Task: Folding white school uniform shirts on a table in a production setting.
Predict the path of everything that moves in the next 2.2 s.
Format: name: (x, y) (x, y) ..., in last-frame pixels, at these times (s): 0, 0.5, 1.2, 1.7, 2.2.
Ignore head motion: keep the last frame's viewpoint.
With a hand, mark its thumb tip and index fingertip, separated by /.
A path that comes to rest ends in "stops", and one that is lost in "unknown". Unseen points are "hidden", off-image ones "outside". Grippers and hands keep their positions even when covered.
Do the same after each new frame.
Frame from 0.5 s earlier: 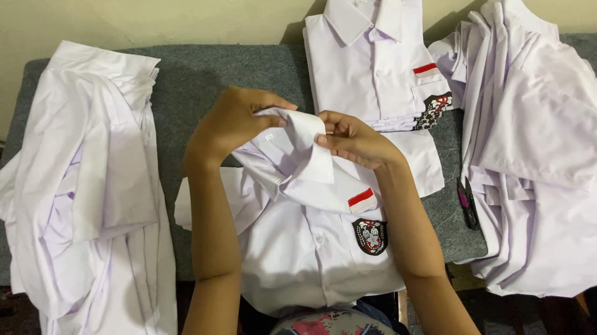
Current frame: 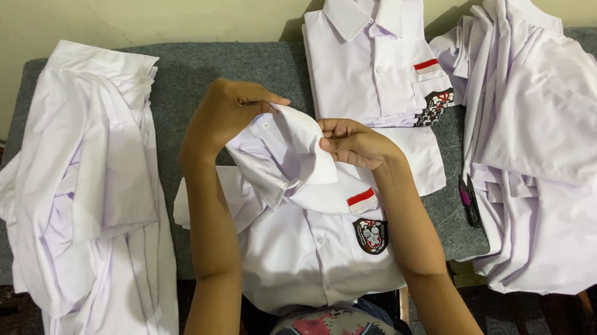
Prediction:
left hand: (279, 110)/(285, 105) (275, 105)/(282, 102) (266, 105)/(273, 102) (271, 102)/(276, 101) (270, 107)/(271, 104)
right hand: (318, 142)/(308, 140) (323, 140)/(308, 140) (316, 138)/(308, 137) (319, 155)/(305, 145) (328, 167)/(316, 157)

